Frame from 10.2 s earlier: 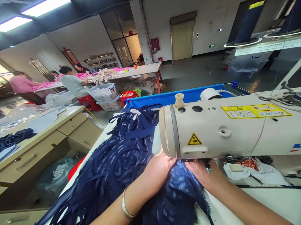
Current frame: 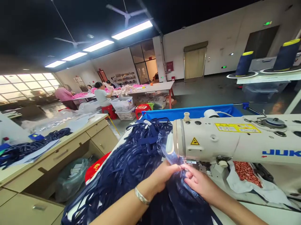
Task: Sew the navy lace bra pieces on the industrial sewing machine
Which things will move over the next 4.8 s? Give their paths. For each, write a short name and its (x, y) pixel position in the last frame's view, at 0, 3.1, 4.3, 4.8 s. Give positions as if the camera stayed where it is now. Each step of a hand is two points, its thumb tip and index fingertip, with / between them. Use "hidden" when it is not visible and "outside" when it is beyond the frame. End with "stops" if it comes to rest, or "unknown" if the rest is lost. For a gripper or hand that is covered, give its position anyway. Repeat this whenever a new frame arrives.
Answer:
left hand: (183, 164)/(185, 159) (184, 166)/(191, 166) (185, 166)/(189, 168) (183, 168)/(188, 169)
right hand: (186, 179)/(180, 168) (197, 169)/(189, 165) (206, 176)/(190, 168) unknown

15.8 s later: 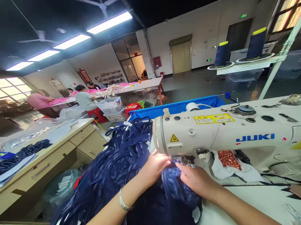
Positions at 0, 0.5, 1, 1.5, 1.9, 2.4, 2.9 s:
navy lace bra piece: (177, 191) (173, 187) (176, 190) (176, 189) (173, 185) (175, 186) (176, 187)
left hand: (169, 159)/(172, 160) (171, 157)/(172, 149) (173, 170)/(178, 163) (171, 166)/(177, 162) (170, 163)/(178, 160) (170, 165)/(177, 164) (169, 165)/(174, 168)

